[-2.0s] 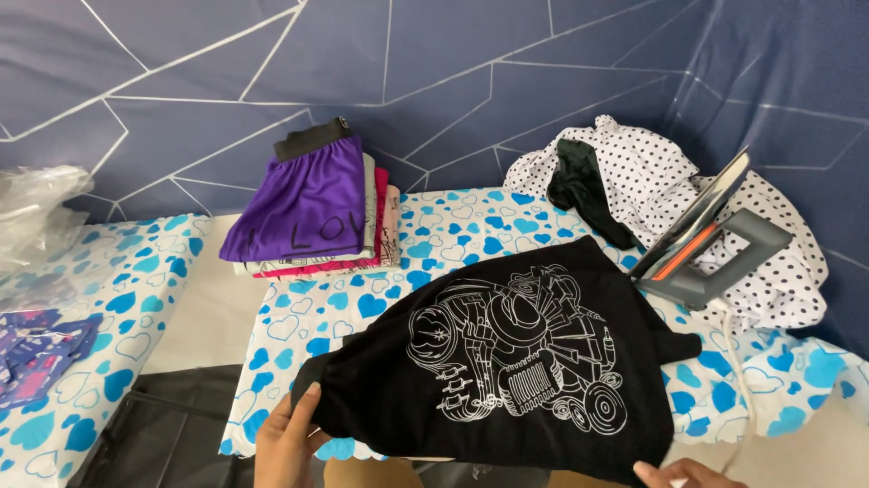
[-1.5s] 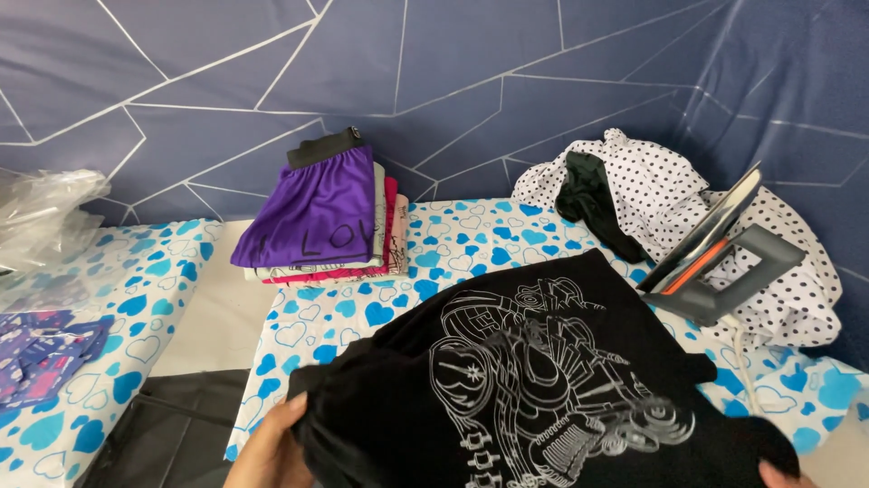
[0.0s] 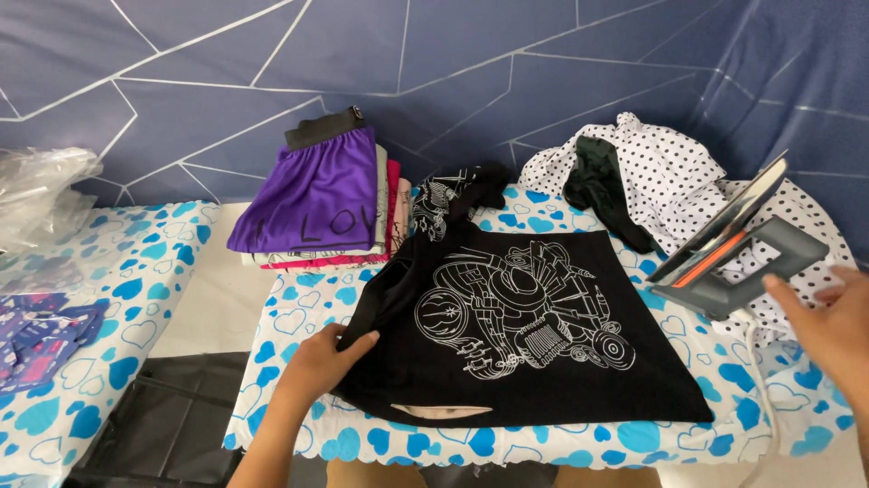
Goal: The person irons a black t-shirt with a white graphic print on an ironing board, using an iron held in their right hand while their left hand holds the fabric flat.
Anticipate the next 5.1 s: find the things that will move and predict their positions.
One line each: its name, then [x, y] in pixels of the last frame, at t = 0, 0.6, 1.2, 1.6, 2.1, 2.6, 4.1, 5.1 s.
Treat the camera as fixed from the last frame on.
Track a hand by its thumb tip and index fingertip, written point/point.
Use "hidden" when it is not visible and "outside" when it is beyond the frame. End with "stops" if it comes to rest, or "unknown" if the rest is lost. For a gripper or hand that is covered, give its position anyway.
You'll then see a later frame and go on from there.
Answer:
black garment with white graphic print: [509, 325] [506, 330] [504, 330] [498, 324] [508, 327] [510, 328] [503, 344] [502, 346]
gray and orange clothes iron: [736, 249] [689, 254] [587, 339] [602, 336] [628, 340] [626, 316] [492, 286] [489, 290]
left hand: [376, 334]/[354, 339] [369, 315]/[362, 325] [371, 313]/[368, 316] [513, 387]/[505, 367] [574, 418]/[574, 408] [386, 297]/[342, 303] [348, 286]/[342, 293] [363, 295]/[341, 292]
right hand: [768, 279]/[822, 278] [707, 226]/[717, 235] [540, 312]/[578, 310] [550, 297]/[602, 309] [572, 290]/[626, 305] [569, 275]/[617, 292] [462, 283]/[499, 281] [452, 283]/[490, 279]

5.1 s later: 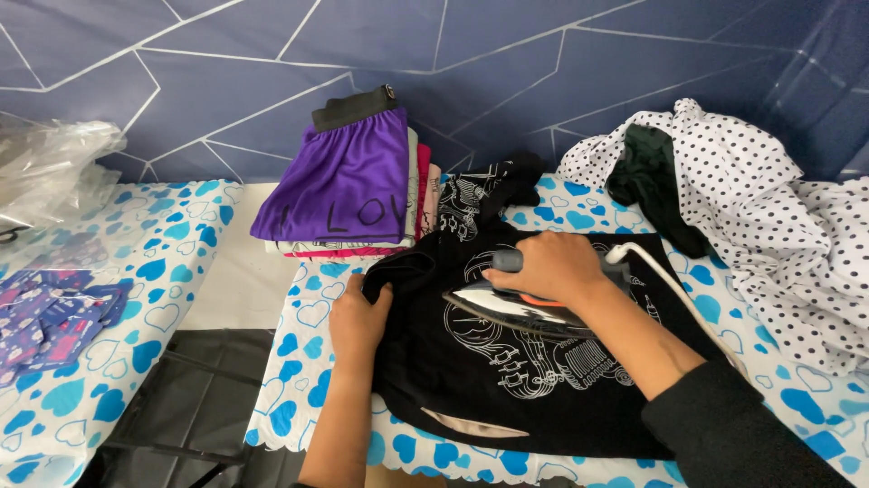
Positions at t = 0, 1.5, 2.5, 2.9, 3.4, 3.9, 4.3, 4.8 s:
black garment with white graphic print: [532, 346] [536, 338] [542, 335] [543, 335] [541, 337] [539, 330] [541, 343] [541, 357]
gray and orange clothes iron: [536, 296] [623, 283] [676, 295] [692, 276] [688, 301] [649, 325] [612, 320] [568, 322]
right hand: [486, 280]/[526, 277] [573, 247]/[619, 248] [631, 235]/[684, 266] [657, 211]/[718, 240] [645, 243]/[699, 267] [605, 294]/[651, 298] [577, 302]/[607, 281] [529, 313]/[561, 296]

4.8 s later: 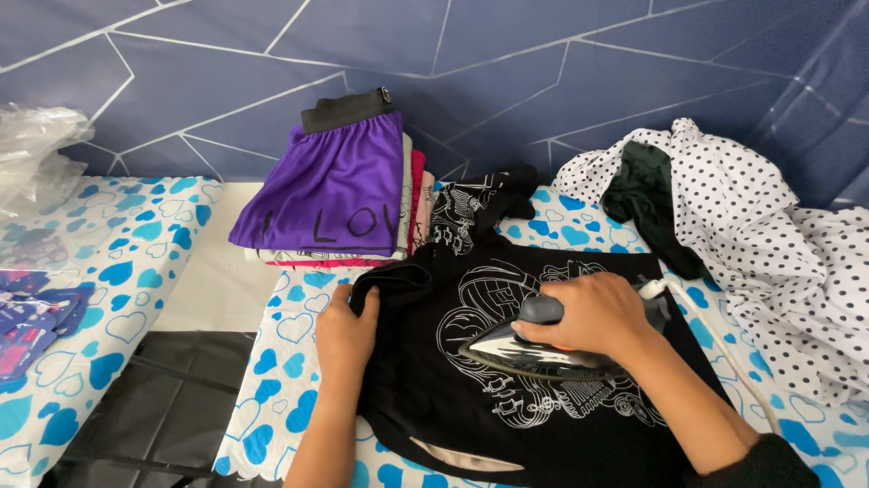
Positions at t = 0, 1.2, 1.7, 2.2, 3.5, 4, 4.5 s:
black garment with white graphic print: [530, 380] [528, 366] [532, 358] [531, 358] [527, 363] [530, 357] [526, 354]
gray and orange clothes iron: [559, 347] [541, 318] [612, 306] [614, 309] [620, 344] [662, 354] [665, 399]
right hand: [520, 336]/[553, 319] [498, 299]/[532, 291] [564, 268]/[609, 273] [565, 280]/[607, 274] [574, 290]/[620, 311] [615, 289]/[662, 311] [640, 380]/[673, 358]

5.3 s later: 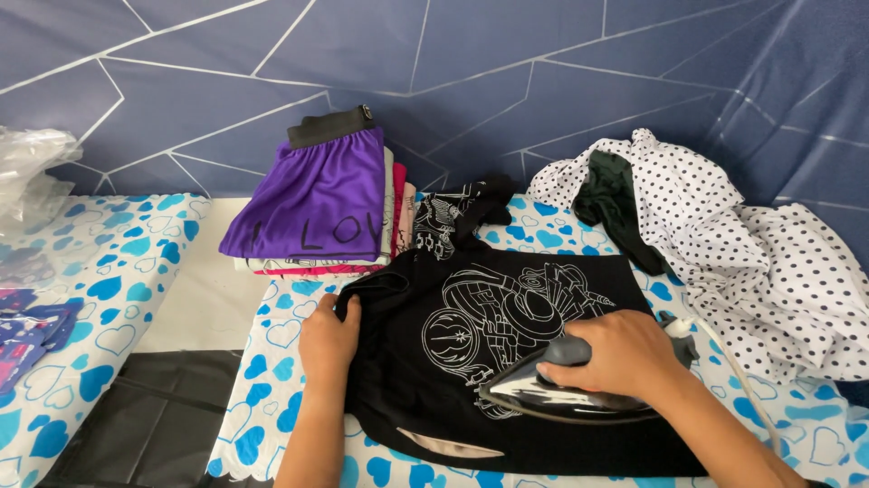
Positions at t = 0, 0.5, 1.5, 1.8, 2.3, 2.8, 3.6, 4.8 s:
black garment with white graphic print: [511, 352] [507, 377] [511, 382] [510, 383] [511, 388] [514, 390] [512, 360] [511, 351]
gray and orange clothes iron: [581, 382] [552, 358] [509, 347] [491, 347] [475, 351] [473, 357] [542, 322] [550, 304]
left hand: [352, 298]/[339, 303] [353, 297]/[340, 303] [354, 295]/[342, 301] [356, 295]/[342, 302] [361, 297]/[344, 300] [372, 301]/[348, 298] [366, 298]/[347, 301] [359, 291]/[347, 305]
right hand: [545, 374]/[577, 354] [507, 334]/[543, 323] [464, 324]/[503, 323] [447, 334]/[485, 325] [431, 339]/[466, 324] [432, 347]/[466, 327] [494, 282]/[537, 283] [505, 268]/[547, 265]

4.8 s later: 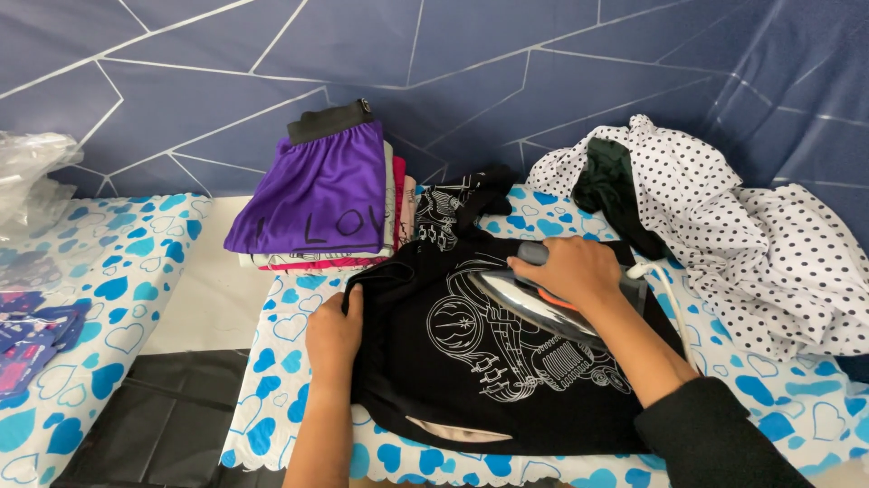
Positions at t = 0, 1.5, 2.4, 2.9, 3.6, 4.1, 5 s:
gray and orange clothes iron: [554, 296] [492, 313] [585, 303] [576, 293] [566, 280] stops
left hand: [362, 289]/[351, 303] [382, 301]/[353, 287] [374, 295]/[350, 296] stops
right hand: [507, 261]/[549, 257] [442, 281]/[484, 272] [543, 253]/[589, 263] [532, 248]/[574, 250] [525, 233]/[565, 239] stops

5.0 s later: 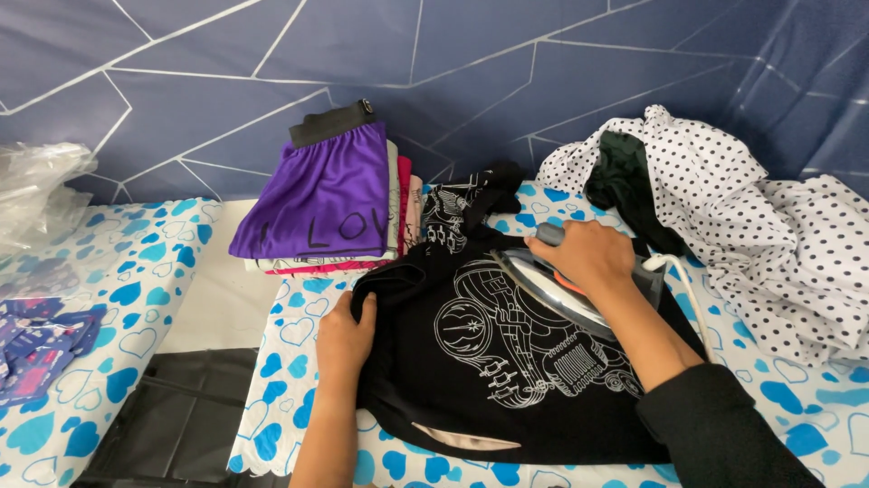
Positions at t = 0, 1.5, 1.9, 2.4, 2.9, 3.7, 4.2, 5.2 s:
gray and orange clothes iron: [570, 282] [604, 282] [626, 285] [652, 289] [662, 288] [666, 311] [663, 312] [635, 338]
left hand: [372, 295]/[349, 297] [377, 298]/[355, 300] [378, 298]/[355, 300] [372, 298]/[362, 318] [372, 296]/[361, 305] [371, 290]/[360, 296] [371, 293]/[362, 302] [370, 293]/[361, 304]
right hand: [525, 236]/[569, 237] [567, 229]/[612, 245] [587, 229]/[634, 244] [612, 235]/[663, 258] [626, 240]/[675, 256] [629, 261]/[680, 269] [628, 262]/[678, 274] [594, 317]/[635, 309]

